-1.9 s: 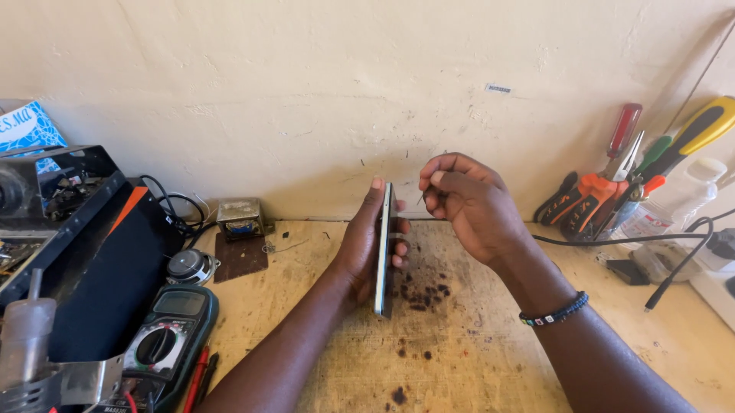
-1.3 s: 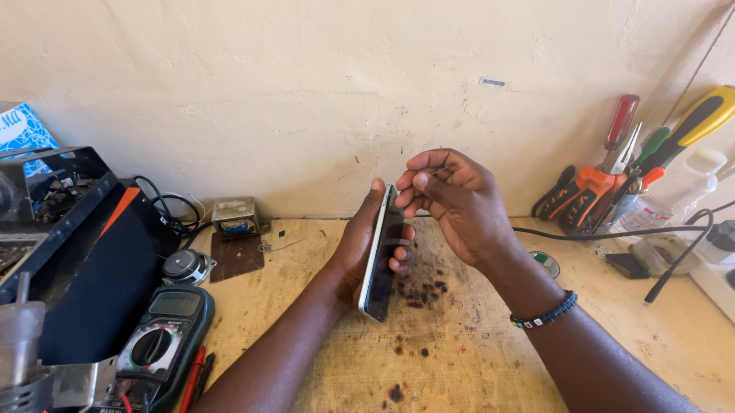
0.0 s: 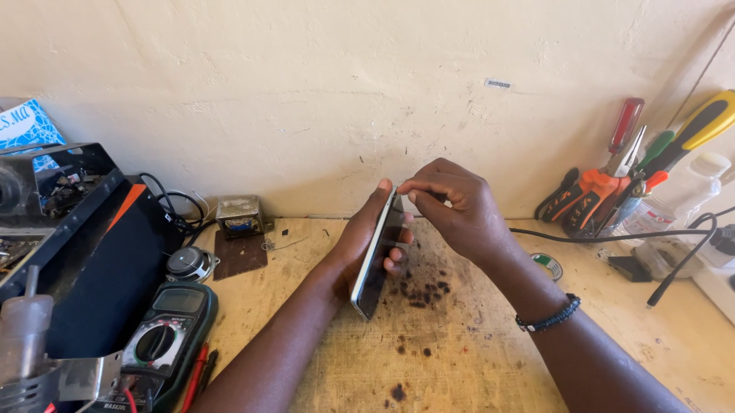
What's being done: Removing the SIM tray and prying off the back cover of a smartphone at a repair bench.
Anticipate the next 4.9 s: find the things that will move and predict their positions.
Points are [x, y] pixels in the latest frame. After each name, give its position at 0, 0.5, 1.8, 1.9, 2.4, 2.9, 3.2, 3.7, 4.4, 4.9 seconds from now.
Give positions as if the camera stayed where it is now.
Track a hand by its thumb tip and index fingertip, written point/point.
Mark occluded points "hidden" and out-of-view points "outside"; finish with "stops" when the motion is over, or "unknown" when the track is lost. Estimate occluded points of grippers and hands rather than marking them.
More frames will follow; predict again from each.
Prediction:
thin metal ejector needle: [402, 192] [387, 199] [391, 196] [392, 196] [392, 198] [395, 197] [396, 195] [399, 198] hidden hidden
left hand: [384, 178]/[411, 219] [373, 176]/[403, 216] [375, 175]/[400, 215] [375, 176]/[401, 215] [375, 176]/[404, 214] [380, 181]/[411, 199] [376, 177]/[404, 206] [383, 176]/[403, 211] [380, 184]/[411, 206] [377, 177]/[400, 218]
right hand: [411, 191]/[400, 185] [396, 197]/[387, 192] [401, 197]/[395, 196] [402, 195]/[392, 197] [403, 193]/[392, 194] [395, 192]/[389, 190] [404, 193]/[396, 190] [409, 194]/[396, 194] [396, 202]/[392, 198] [398, 198]/[396, 195]

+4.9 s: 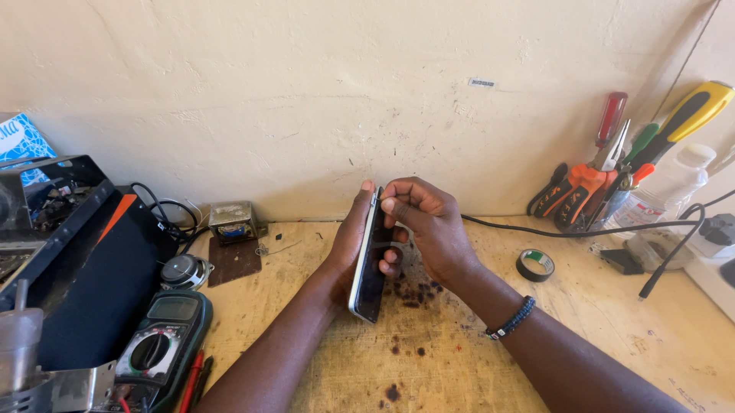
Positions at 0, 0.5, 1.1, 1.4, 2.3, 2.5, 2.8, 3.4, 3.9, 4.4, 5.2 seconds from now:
light blue smartphone: [371, 256] [352, 234] [355, 231] [355, 230] [407, 236] [409, 240] [412, 240] [416, 238] [418, 235] [433, 223] [437, 221]
white SIM tray: hidden [334, 181] [327, 184] [324, 187] [359, 195] [365, 196] [375, 199] [376, 199] [377, 198] [369, 188] [389, 192]
left hand: [367, 179]/[391, 219] [320, 156]/[377, 180] [314, 156]/[375, 165] [305, 155]/[365, 153] [369, 191]/[369, 196] [369, 194]/[370, 200] [371, 194]/[372, 201] [372, 195]/[373, 203] [373, 194]/[375, 201] [359, 183]/[362, 191] [374, 188]/[377, 192]
right hand: [388, 200]/[386, 197] [417, 223]/[408, 228] [387, 196]/[384, 200] [340, 230]/[342, 198] [386, 232]/[392, 201] [390, 222]/[394, 203] [393, 224]/[395, 203] [399, 223]/[399, 201] [402, 220]/[401, 199] [417, 208]/[417, 185] [423, 205]/[420, 184]

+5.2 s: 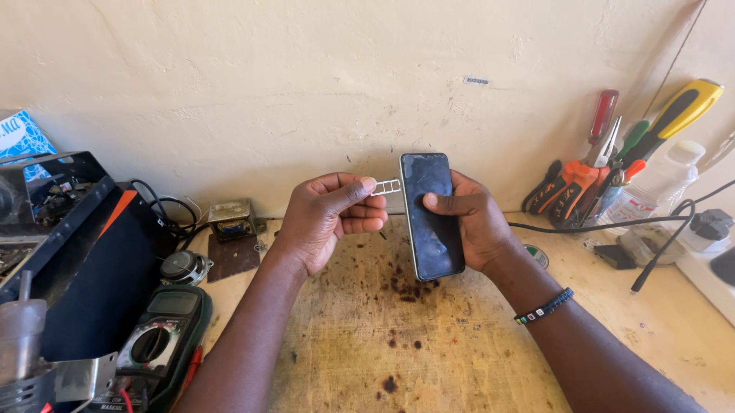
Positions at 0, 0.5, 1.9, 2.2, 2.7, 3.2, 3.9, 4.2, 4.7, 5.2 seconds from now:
light blue smartphone: [433, 216] [449, 204] [472, 216] [470, 217] [464, 217] [459, 217] [456, 219] stops
white SIM tray: [386, 187] [390, 182] [386, 210] [387, 210] [370, 221] [363, 235] stops
left hand: [371, 183]/[374, 187] [377, 192]/[375, 187] [385, 223]/[383, 207] [384, 223]/[382, 208] [371, 228]/[372, 220] [356, 249]/[365, 236] [356, 248]/[362, 225] [357, 250]/[363, 227] [356, 248]/[362, 228] [360, 234]/[367, 231]
right hand: [419, 200]/[417, 180] [446, 190]/[435, 170] [479, 197]/[455, 178] [478, 198]/[455, 179] [465, 198]/[444, 178] [457, 198]/[438, 175] [454, 202]/[434, 177] stops

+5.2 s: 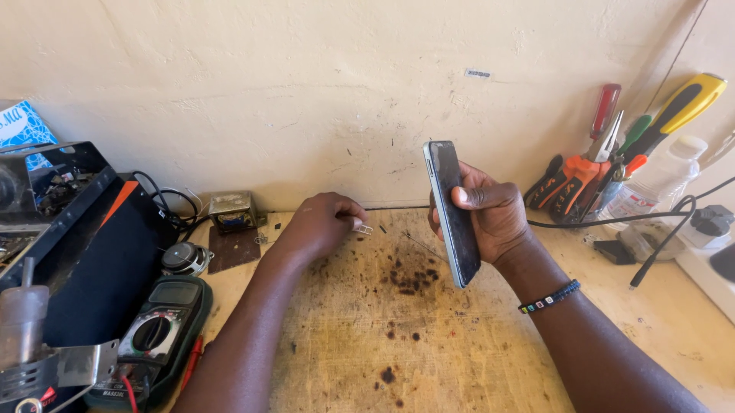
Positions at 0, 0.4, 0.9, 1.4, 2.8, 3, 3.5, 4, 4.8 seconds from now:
light blue smartphone: [451, 213] [450, 214] [436, 224] [412, 265] [400, 270] stops
white SIM tray: [363, 228] [365, 228] [361, 226] [360, 199] [395, 206] [393, 206] [396, 202] stops
left hand: [361, 227]/[367, 224] [365, 232]/[366, 221] [363, 224]/[366, 217] [360, 211]/[362, 205] [398, 214]/[397, 199] [399, 215]/[398, 200] [388, 205]/[394, 197] stops
right hand: [451, 198]/[432, 173] [448, 199]/[429, 175] [425, 208]/[412, 191] [387, 249]/[395, 239] [399, 206]/[404, 200] [400, 206]/[404, 201] [400, 205]/[401, 190] [394, 208]/[395, 207] [398, 212]/[395, 210]

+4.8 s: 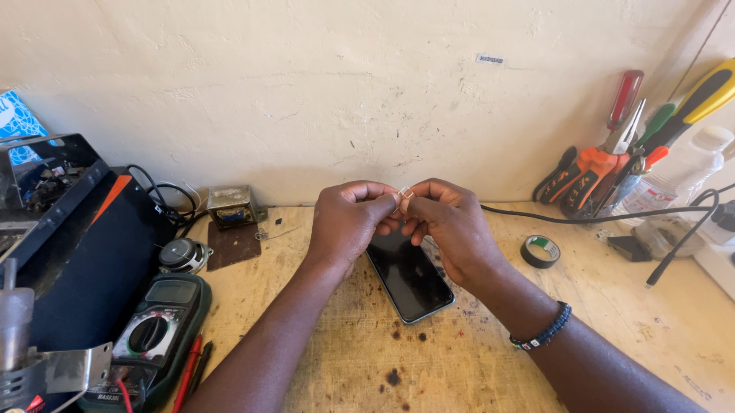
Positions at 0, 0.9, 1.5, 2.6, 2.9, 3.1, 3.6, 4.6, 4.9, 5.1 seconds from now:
light blue smartphone: [404, 267] [402, 268] [401, 270] [378, 209] [378, 211] [378, 210] [379, 222] [381, 226] stops
white SIM tray: [403, 195] [336, 220] hidden hidden hidden hidden hidden [321, 226] stops
left hand: [397, 199]/[402, 195] [331, 219]/[339, 215] [359, 187]/[354, 209] [369, 162]/[377, 165] [367, 164]/[385, 165] [363, 164]/[389, 177] [369, 164]/[391, 145] [372, 165]/[408, 154] [361, 158]/[412, 165] [391, 162]/[410, 179]
right hand: [402, 207]/[400, 204] [369, 263]/[411, 239] [378, 251]/[396, 240] [388, 213]/[386, 183] [385, 212]/[384, 184] [384, 214]/[383, 182] [382, 216]/[386, 199] [383, 212]/[389, 206] [384, 211]/[386, 202] [401, 190]/[398, 189]

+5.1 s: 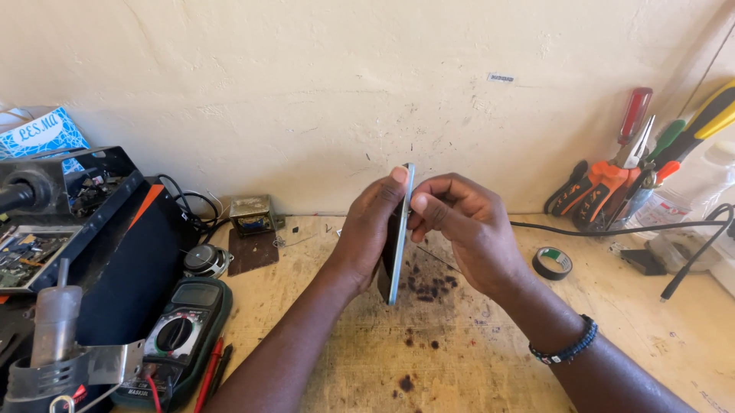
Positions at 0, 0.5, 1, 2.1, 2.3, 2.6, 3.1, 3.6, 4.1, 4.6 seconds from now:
light blue smartphone: [397, 234] [409, 201] [373, 174] [365, 196] [368, 199] [380, 205] [376, 210] [372, 213] stops
thin metal ejector needle: [436, 257] [436, 257] [436, 257] hidden hidden hidden [417, 211] [405, 225] stops
left hand: [406, 173]/[423, 189] [408, 173]/[375, 139] [372, 158]/[358, 151] [399, 178]/[358, 171] [400, 179]/[365, 174] [403, 182]/[379, 182] [395, 176]/[372, 186] [392, 179]/[368, 190] [396, 177]/[367, 190] [388, 178]/[352, 195]
right hand: [415, 199]/[412, 198] [433, 196]/[431, 176] [411, 213]/[421, 189] [433, 254]/[433, 254] [425, 248]/[430, 247] [440, 232]/[439, 214] [428, 208]/[422, 199] [413, 217]/[417, 212] [414, 218]/[416, 220] [415, 229]/[407, 233]

